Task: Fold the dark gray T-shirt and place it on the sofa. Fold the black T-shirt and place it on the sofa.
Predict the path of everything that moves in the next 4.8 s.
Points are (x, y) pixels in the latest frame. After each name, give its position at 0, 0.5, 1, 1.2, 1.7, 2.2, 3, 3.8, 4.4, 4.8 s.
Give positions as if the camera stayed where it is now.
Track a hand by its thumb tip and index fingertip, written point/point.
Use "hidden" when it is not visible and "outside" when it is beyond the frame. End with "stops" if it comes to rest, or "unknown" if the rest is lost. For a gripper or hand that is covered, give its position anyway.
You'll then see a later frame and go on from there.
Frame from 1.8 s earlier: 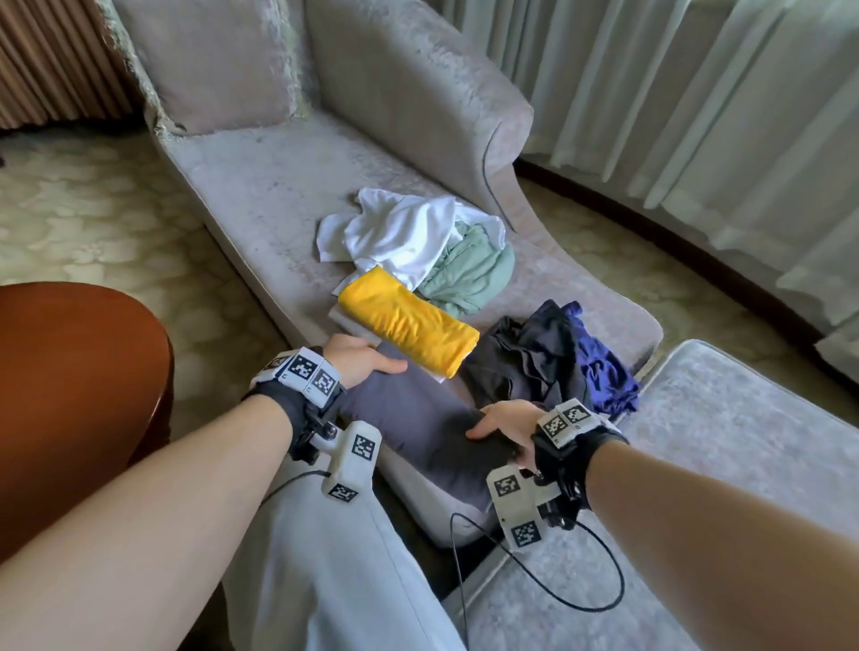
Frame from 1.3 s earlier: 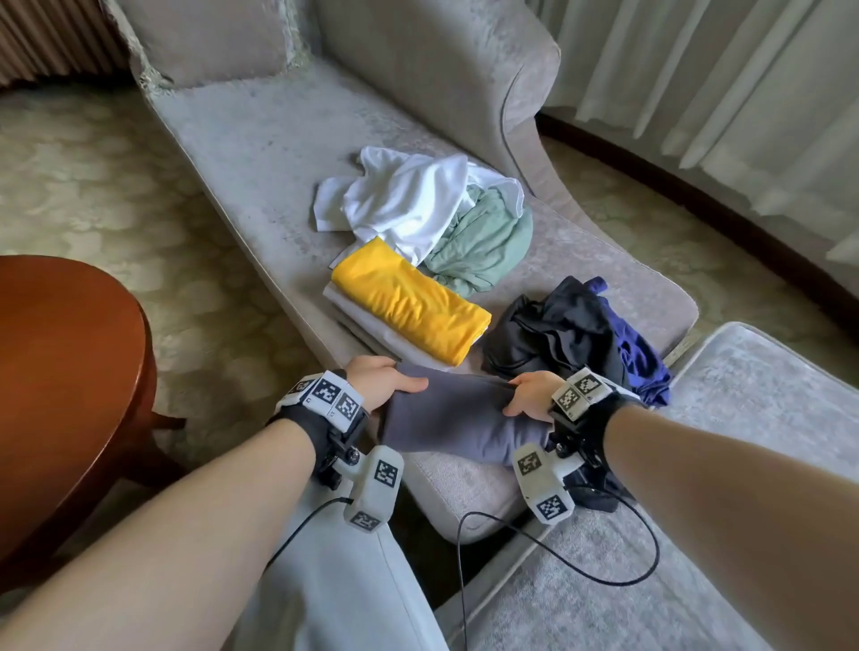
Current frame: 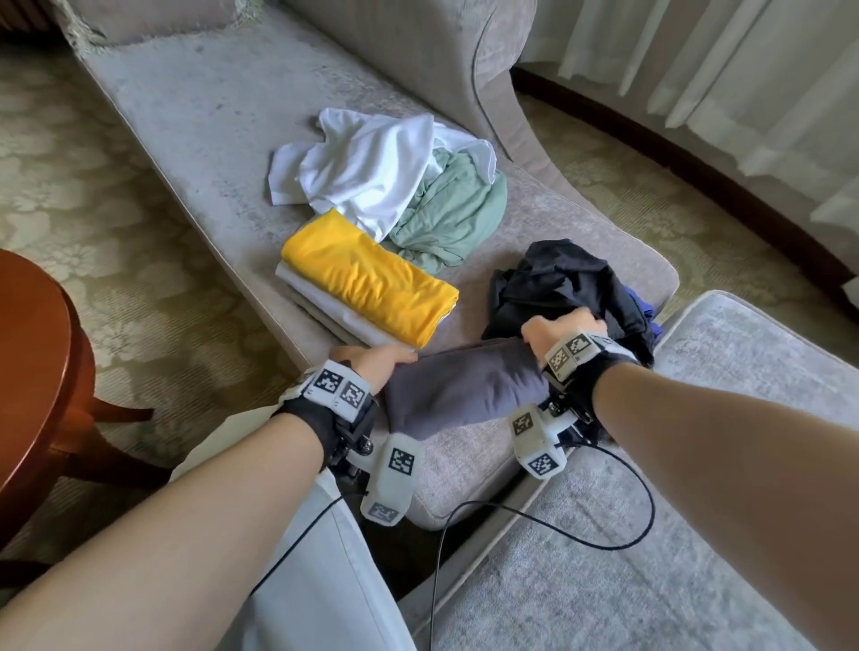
black T-shirt: (564, 289) (548, 294) (574, 285) (567, 271) (534, 283) outside hidden outside outside outside
left hand: (423, 347)/(373, 362) (444, 289)/(437, 302) (535, 299)/(540, 280) (559, 298)/(546, 277) (518, 223)/(527, 201) outside unknown
right hand: (532, 336)/(570, 329) (562, 353)/(579, 345) (572, 325)/(578, 329) (546, 318)/(551, 321) (543, 260)/(552, 266) (398, 81)/(463, 86) outside unknown

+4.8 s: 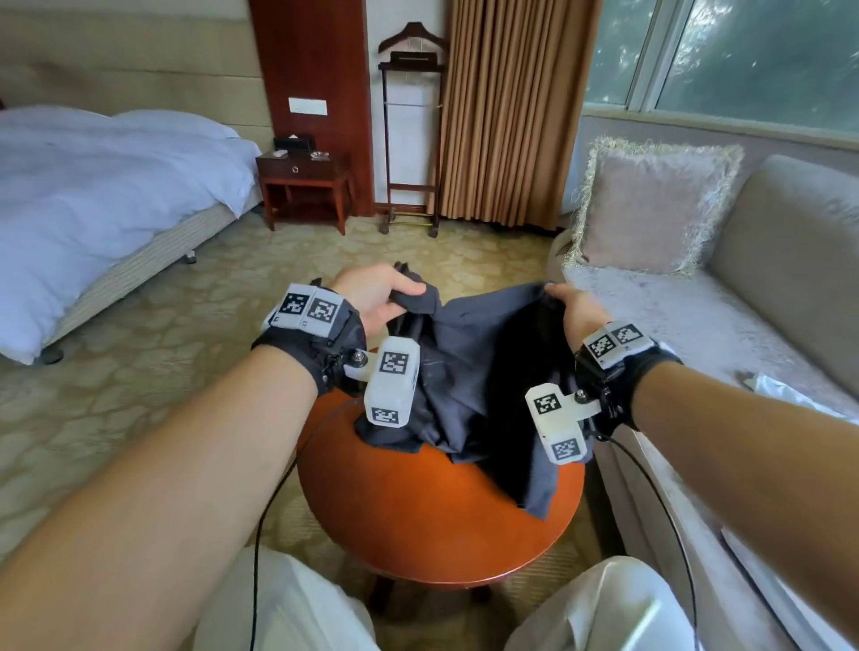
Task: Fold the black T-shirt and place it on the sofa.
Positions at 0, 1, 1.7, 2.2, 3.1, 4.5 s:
black T-shirt: (476, 376) (462, 384) (436, 441) (456, 409) (458, 494) (438, 462)
left hand: (421, 289)/(419, 277) (418, 296)/(419, 305) (450, 244)/(448, 278) (384, 379)/(389, 366) (364, 225)/(336, 238) (375, 354)/(356, 362)
right hand: (530, 288)/(543, 310) (530, 269)/(542, 282) (477, 315)/(452, 303) (535, 264)/(539, 254) (635, 332)/(650, 349) (517, 361)/(518, 367)

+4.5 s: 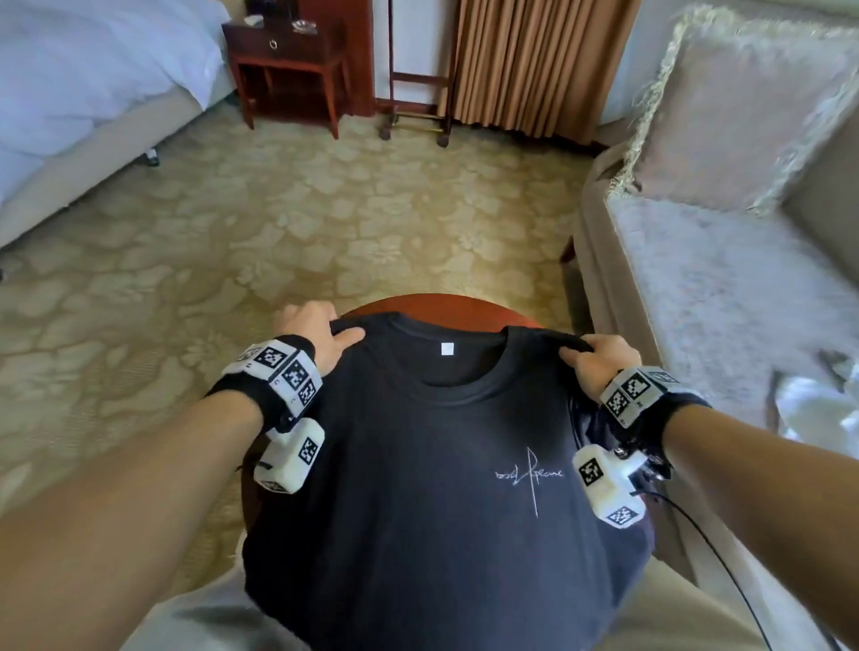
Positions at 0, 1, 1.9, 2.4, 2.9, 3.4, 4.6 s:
black T-shirt: (443, 490) (445, 511) (459, 511) (421, 512) (387, 504) (389, 510) (429, 531)
left hand: (359, 328)/(331, 340) (424, 400)/(375, 378) (468, 428)/(405, 374) (302, 402)/(249, 383) (212, 420)/(205, 421) (236, 415)/(270, 439) (304, 422)/(331, 360)
right hand: (562, 348)/(563, 355) (598, 442)/(611, 447) (618, 419)/(628, 424) (398, 419)/(440, 373) (302, 449)/(343, 388) (270, 467)/(321, 385) (404, 354)/(460, 339)

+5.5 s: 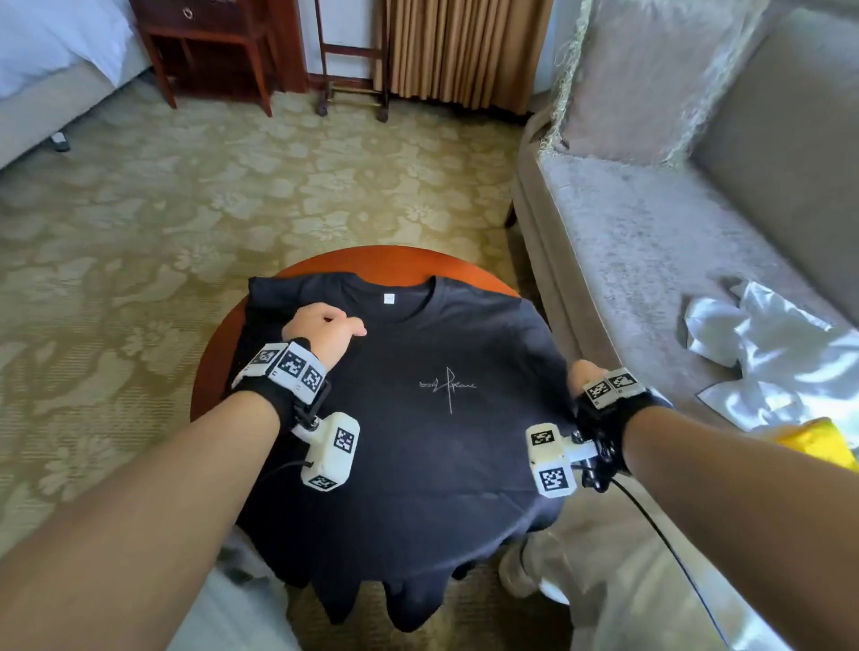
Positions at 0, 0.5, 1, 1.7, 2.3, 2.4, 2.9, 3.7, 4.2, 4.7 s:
black T-shirt: (403, 436) (381, 402) (378, 392) (380, 392) (371, 399) (373, 400) (398, 423) (388, 389) (385, 368) (385, 469)
left hand: (365, 326)/(354, 321) (520, 348)/(513, 334) (530, 362)/(526, 326) (512, 308)/(512, 314) (465, 341)/(458, 332) (456, 338)/(454, 327) (273, 297)/(247, 276) (271, 276)/(261, 273) (212, 236)/(195, 205) (232, 452)/(233, 418)
right hand: (571, 389)/(576, 382) (566, 381)/(556, 397) (568, 372)/(564, 385) (533, 348)/(541, 323) (519, 394)/(508, 360) (512, 404)/(512, 362) (504, 323)/(530, 307) (503, 287)/(501, 292) (539, 235)/(521, 237) (522, 436)/(531, 419)

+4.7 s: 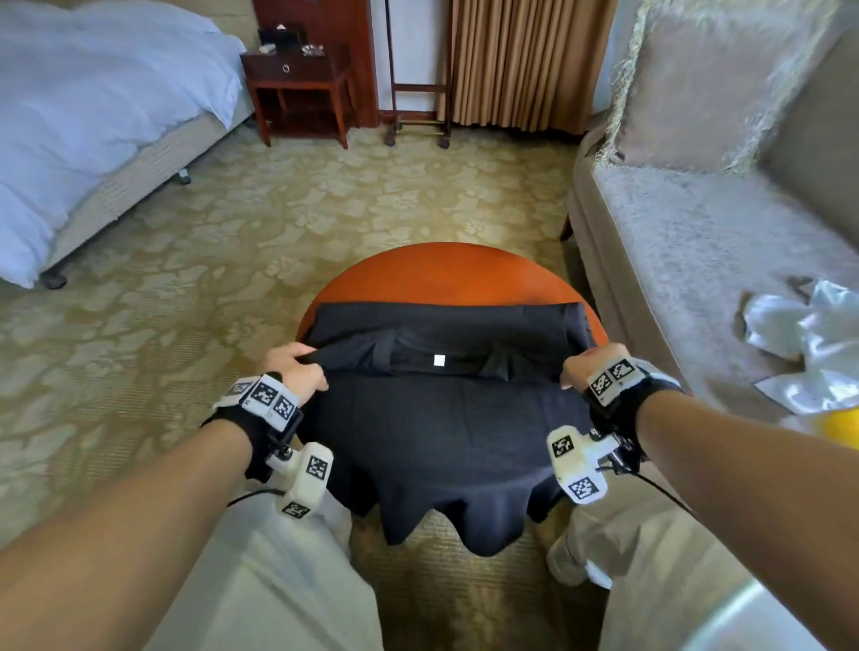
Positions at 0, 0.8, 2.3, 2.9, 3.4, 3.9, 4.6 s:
black T-shirt: (443, 409) (448, 418) (444, 380) (437, 381) (440, 396) (439, 416) (431, 426)
left hand: (325, 385)/(326, 362) (325, 405)/(348, 396) (336, 281)/(315, 272) (350, 356)/(303, 328) (318, 383)/(329, 391) (307, 469)/(297, 467) (307, 435)/(267, 437)
right hand: (562, 388)/(572, 379) (564, 392)/(566, 394) (542, 298)/(581, 288) (479, 385)/(488, 382) (575, 450)/(582, 450) (593, 473)/(597, 483) (604, 443)/(620, 464)

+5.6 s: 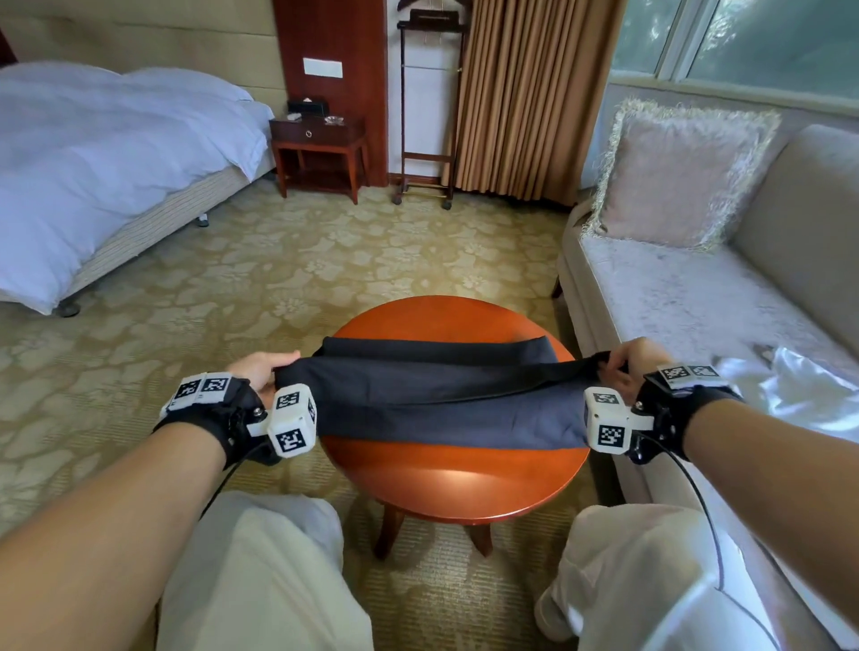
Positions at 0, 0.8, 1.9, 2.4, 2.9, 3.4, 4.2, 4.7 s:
black T-shirt: (443, 393) (440, 384) (426, 374) (429, 370) (430, 367) (416, 370) (459, 413) (465, 429)
left hand: (305, 359)/(303, 375) (298, 371)/(313, 340) (316, 301)/(310, 311) (341, 324)/(331, 311) (379, 376)/(374, 344) (359, 393)/(339, 376) (425, 470)/(381, 458) (421, 489)/(390, 492)
right hand: (609, 368)/(607, 363) (547, 346)/(556, 361) (519, 337)/(540, 349) (527, 331)/(560, 315) (469, 380)/(491, 344) (418, 394)/(444, 372) (495, 475)/(534, 483) (529, 525)/(535, 524)

